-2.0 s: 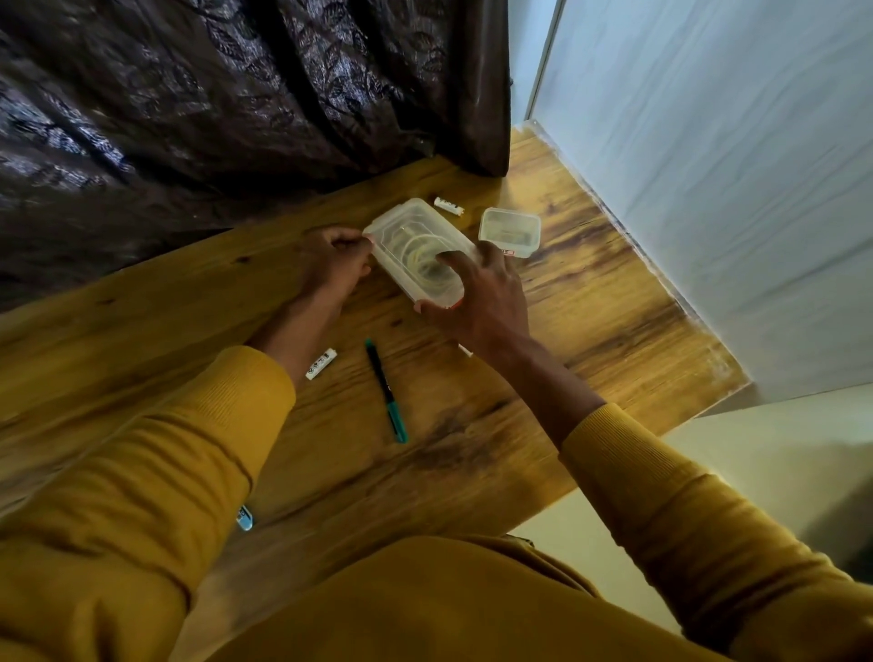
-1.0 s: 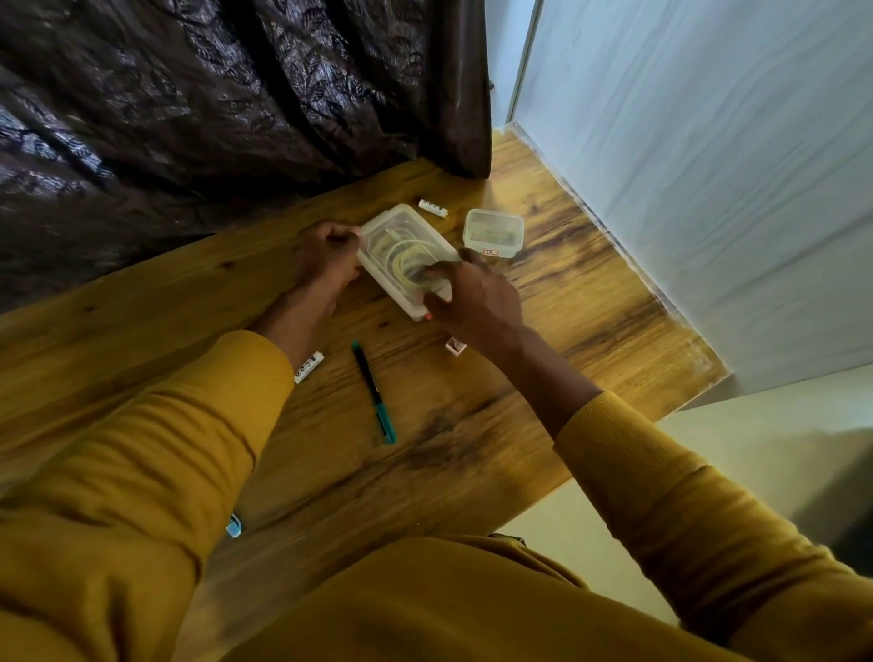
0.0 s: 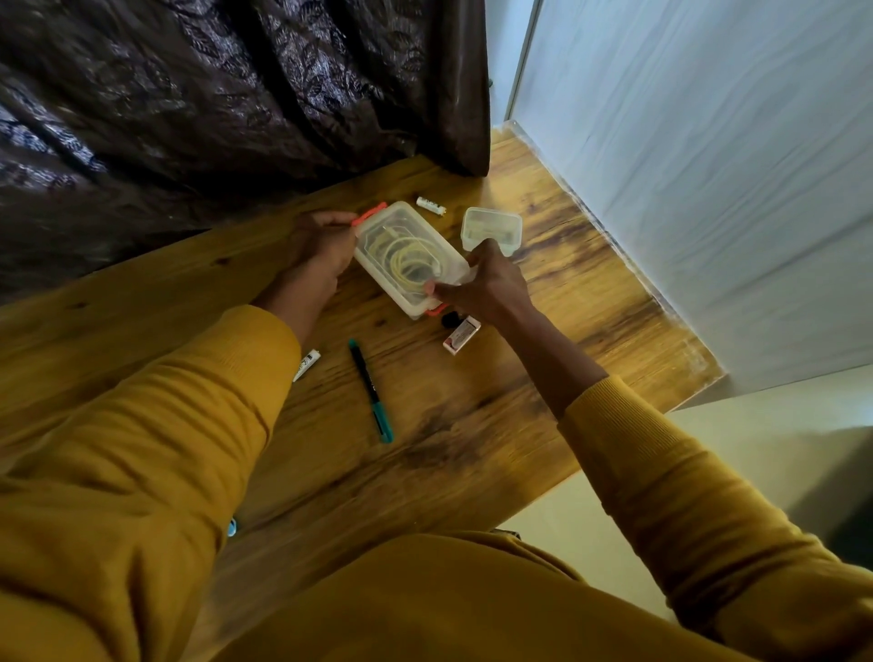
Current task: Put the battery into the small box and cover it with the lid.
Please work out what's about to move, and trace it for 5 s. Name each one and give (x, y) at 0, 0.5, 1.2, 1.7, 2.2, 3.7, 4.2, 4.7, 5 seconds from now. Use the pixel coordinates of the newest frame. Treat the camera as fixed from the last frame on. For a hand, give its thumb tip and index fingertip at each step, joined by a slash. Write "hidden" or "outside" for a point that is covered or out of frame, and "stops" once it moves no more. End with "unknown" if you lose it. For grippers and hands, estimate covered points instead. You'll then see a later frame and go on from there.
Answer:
large clear lidded box with red latches: (411, 259) (411, 261) (404, 272) (402, 272) (403, 269) (588, 237) stops
small clear plastic box: (491, 231) (491, 231) (491, 231) (491, 231) (491, 231) (491, 231) (490, 231) (482, 235) (411, 278)
left hand: (354, 223)/(353, 212) (352, 222)/(355, 210) (359, 231)/(364, 220) (362, 244)/(342, 222) (379, 293)/(371, 278) (570, 273)/(564, 258) (461, 287)/(461, 275) (405, 298)/(403, 283) (367, 346)/(343, 307)
right hand: (427, 288)/(468, 260) (463, 310)/(457, 283) (434, 320)/(428, 280) (446, 319)/(434, 276) (456, 308)/(450, 294) (628, 258)/(645, 239) (497, 258)/(499, 239) (498, 259)/(495, 239) (439, 298)/(428, 285)

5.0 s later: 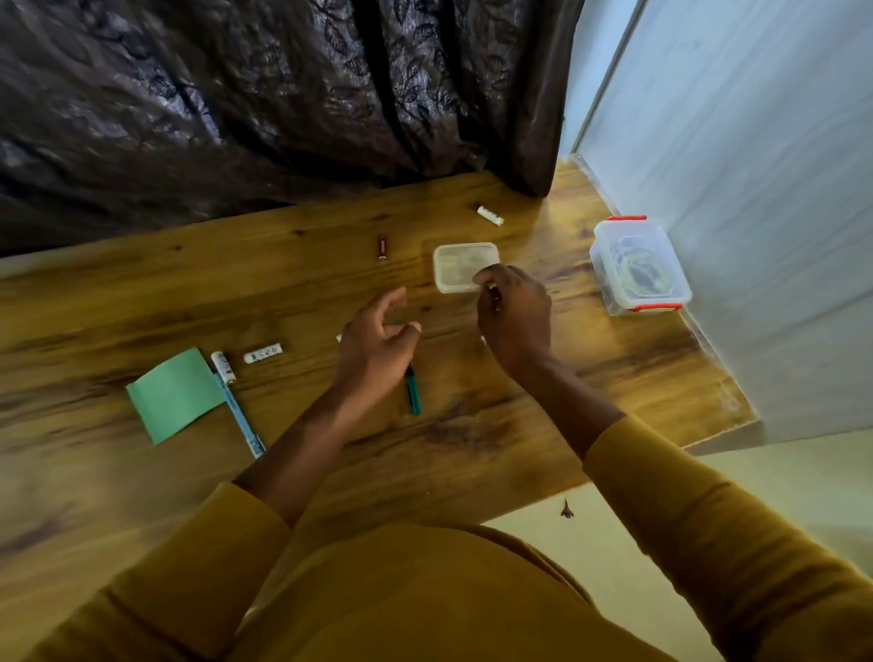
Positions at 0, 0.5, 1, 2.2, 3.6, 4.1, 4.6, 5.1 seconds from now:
small clear plastic box: (467, 266) (340, 380) (316, 406) (297, 416) stops
white battery: (340, 337) (340, 337) (340, 337) (287, 356) (193, 404) (192, 429) (183, 435) (236, 434)
white battery: (262, 352) (262, 352) (262, 352) hidden (192, 412) (178, 416) (165, 423) (223, 426)
white battery: (224, 366) (224, 366) (224, 366) (224, 366) (224, 366) (222, 367) (230, 365) (225, 405)
left hand: (417, 318)/(402, 282) (340, 418)/(306, 357) (320, 434)/(290, 373) (270, 361)/(281, 348) (173, 387)/(196, 384) (157, 398)/(187, 391) (148, 407)/(176, 401) (224, 421)/(235, 395)
right hand: (487, 290)/(480, 278) (379, 394)/(364, 382) (346, 364)/(350, 361) (272, 379)/(257, 343) (174, 416)/(179, 388) (220, 383)/(197, 353) (229, 379)/(218, 364) (233, 427)/(200, 390)

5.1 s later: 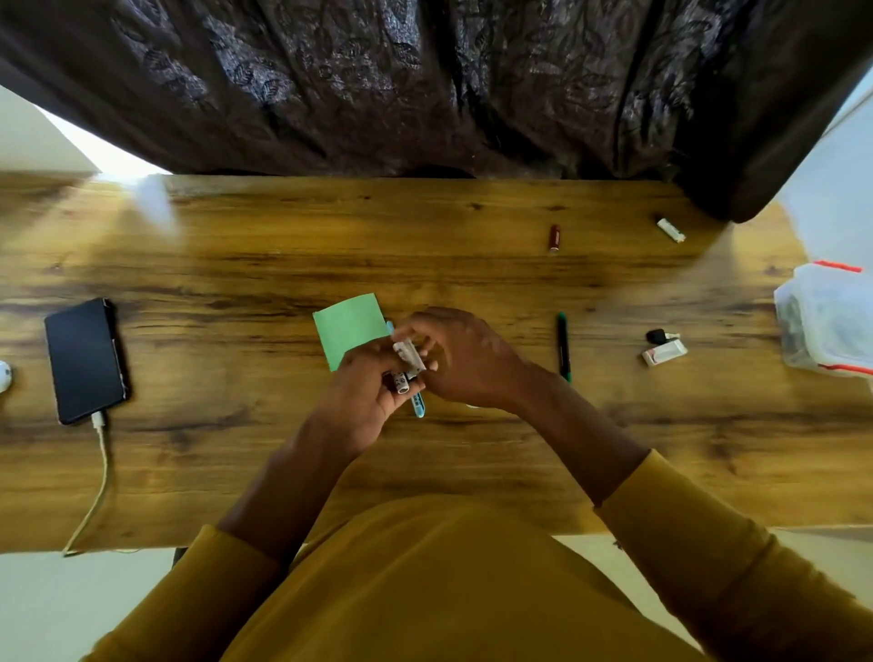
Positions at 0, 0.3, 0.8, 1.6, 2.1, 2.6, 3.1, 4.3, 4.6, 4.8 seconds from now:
white battery: (400, 382) (437, 369) (437, 371) (423, 382) (420, 384) (445, 374) (434, 371) (511, 377) (497, 388) (496, 391)
white battery: (409, 374) (448, 364) (453, 368) (440, 382) (437, 384) (461, 374) (505, 388) (491, 400) stops
white battery: (411, 355) (457, 361) (496, 362) (485, 400) (483, 412) stops
left hand: (410, 369)/(418, 348) (461, 406)/(461, 361) (473, 400)/(465, 356) (456, 418)/(452, 374) (449, 420)/(446, 372) (463, 398)/(473, 361) (445, 394)/(453, 349) (469, 380)/(470, 349) (467, 404)/(465, 383) (467, 404)/(465, 383)
right hand: (417, 376)/(396, 336) (455, 385)/(440, 335) (499, 384)/(482, 343) (491, 416)/(462, 381) (489, 391)/(473, 378) (461, 396)/(452, 345) (505, 401)/(477, 364) (504, 378)/(508, 368) (499, 384)/(504, 372) (502, 386)/(503, 380)

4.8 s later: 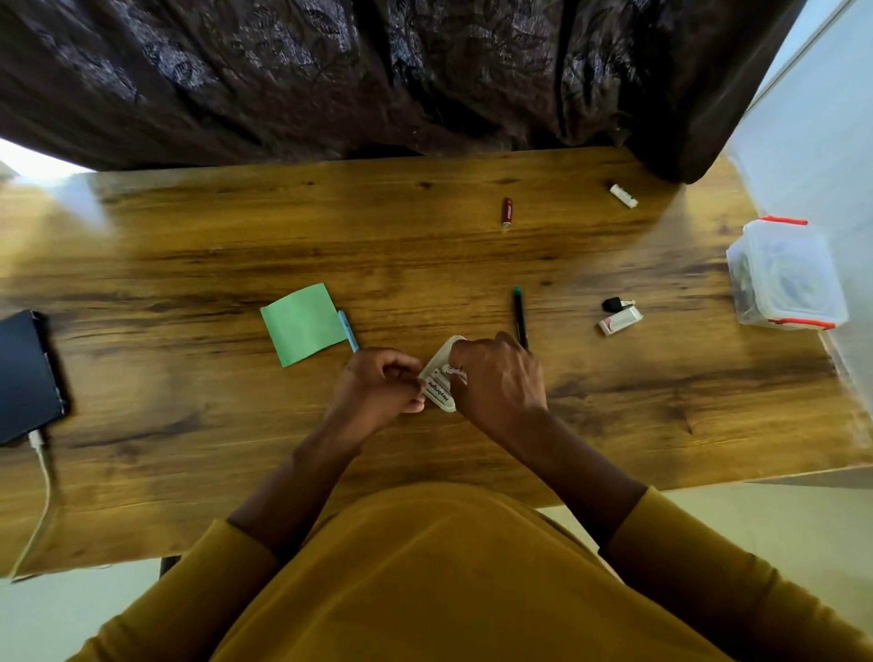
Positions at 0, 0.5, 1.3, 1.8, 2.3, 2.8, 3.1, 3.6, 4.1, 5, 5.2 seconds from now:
white battery: (623, 195) (623, 195) (623, 195) (623, 195) (623, 195) (578, 219) (545, 237) (479, 272) (458, 361) stops
red battery: (507, 212) (507, 212) (492, 231) (484, 242) (432, 310) (430, 309) (432, 313) (435, 323) (409, 364) (455, 332) (471, 348)
left hand: (423, 388)/(421, 368) (424, 387)/(425, 369) (417, 323)/(428, 322) (420, 308)/(432, 303) (436, 289)/(452, 290) (425, 289)/(446, 287) (423, 294)/(448, 294) (432, 304)/(454, 304) (409, 344)/(421, 340) (436, 317)/(451, 308) (459, 366)/(449, 310)
right hand: (457, 368)/(459, 361) (458, 368)/(460, 371) (499, 234)/(494, 207) (494, 264)/(488, 252) (450, 309)/(442, 299) (603, 221)/(612, 194) (621, 220)/(613, 209) (479, 289)/(481, 271) (467, 370)/(461, 355) (455, 339)/(456, 326) (475, 357)/(481, 345)

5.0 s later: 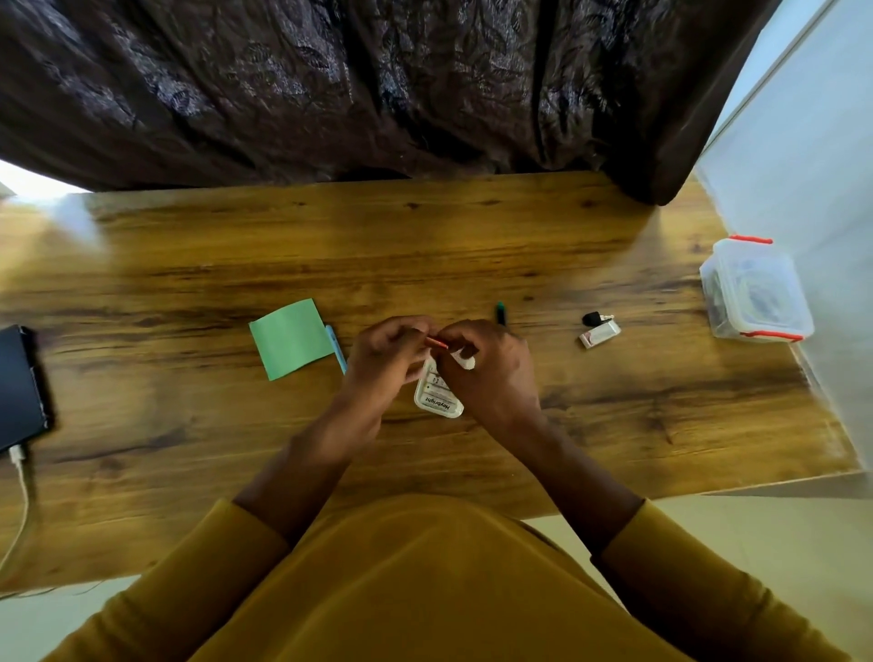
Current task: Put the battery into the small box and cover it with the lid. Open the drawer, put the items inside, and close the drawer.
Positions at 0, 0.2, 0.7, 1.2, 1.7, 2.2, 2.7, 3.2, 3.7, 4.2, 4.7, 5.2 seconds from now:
small clear plastic box: (442, 384) (442, 384) (441, 380) (443, 382) (444, 381) (441, 381) (445, 384) (446, 398) (468, 419) (490, 445) stops
white battery: (439, 385) (440, 384) (442, 383) (443, 383) (444, 382) (439, 381) (443, 386) (445, 400) (465, 420) (487, 444) stops
white battery: (438, 394) (438, 394) (439, 392) (440, 393) (441, 391) (438, 392) (440, 396) (436, 404) (455, 424) (476, 446) stops
white battery: (435, 404) (435, 404) (436, 402) (437, 401) (439, 401) (438, 402) (437, 405) (427, 410) (445, 426) (464, 448) stops
white battery: (438, 377) (439, 376) (443, 373) (444, 372) (446, 372) (440, 370) (445, 377) (455, 396) (477, 420) (498, 445) stops
red battery: (436, 343) (453, 360) (455, 362) (453, 360) (451, 362) (443, 360) (447, 366) (465, 393) (486, 419) (509, 444) stops
left hand: (419, 329)/(434, 321) (442, 377)/(432, 323) (447, 415)/(439, 331) (448, 417)/(436, 333) (448, 413)/(435, 329) (448, 411)/(435, 329) (446, 417)/(436, 334) (444, 435)/(419, 369) (456, 453)/(438, 387) (476, 480)/(451, 410) (499, 569)/(518, 565) (505, 538)/(532, 523)
right hand: (438, 350)/(439, 338) (458, 368)/(464, 357) (462, 364)/(464, 356) (469, 373)/(475, 367) (463, 366)/(465, 364) (454, 365)/(463, 360) (458, 363)/(462, 340) (475, 388)/(471, 365) (491, 443)/(486, 388) (517, 472)/(519, 413) (588, 519)/(568, 525) (627, 509)/(596, 509)

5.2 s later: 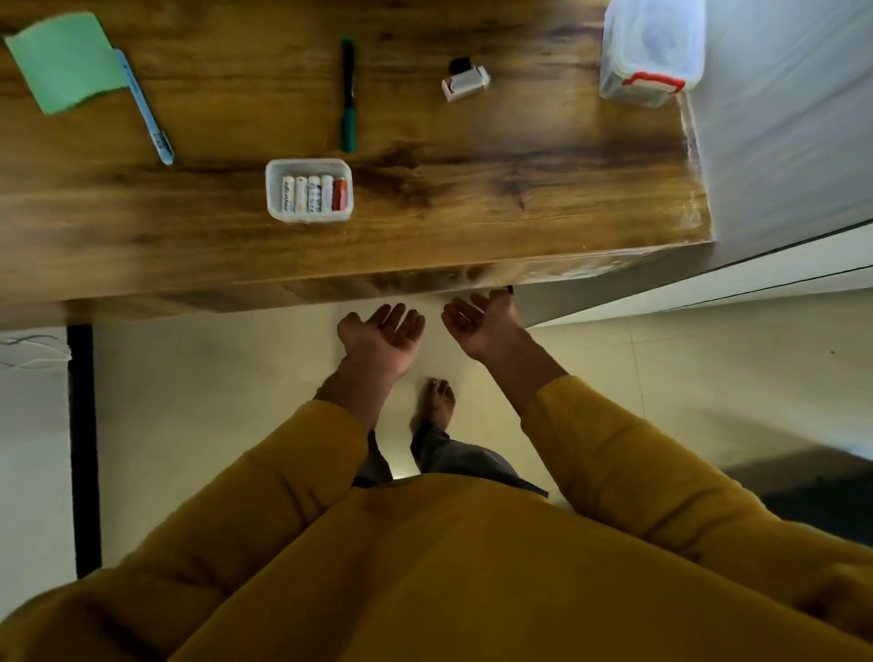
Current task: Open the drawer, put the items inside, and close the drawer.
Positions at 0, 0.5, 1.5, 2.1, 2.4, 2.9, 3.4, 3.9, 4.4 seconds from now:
wooden drawer: (402, 284) (410, 284) (416, 295) (415, 304) (416, 314) (418, 323) stops
left hand: (360, 313)/(396, 307) (357, 295)/(395, 273) (354, 323)/(396, 311) (353, 357)/(399, 344) (357, 371)/(405, 358) (411, 395)/(423, 405) (434, 361)/(435, 369) (413, 357)/(407, 341) (414, 371)/(402, 354)
right hand: (487, 291)/(462, 296) (492, 282)/(466, 273) (504, 311)/(465, 304) (507, 336)/(467, 329) (511, 350)/(471, 347) (496, 368)/(460, 372) (445, 373)/(442, 399) (420, 351)/(425, 353) (413, 373)/(424, 366)

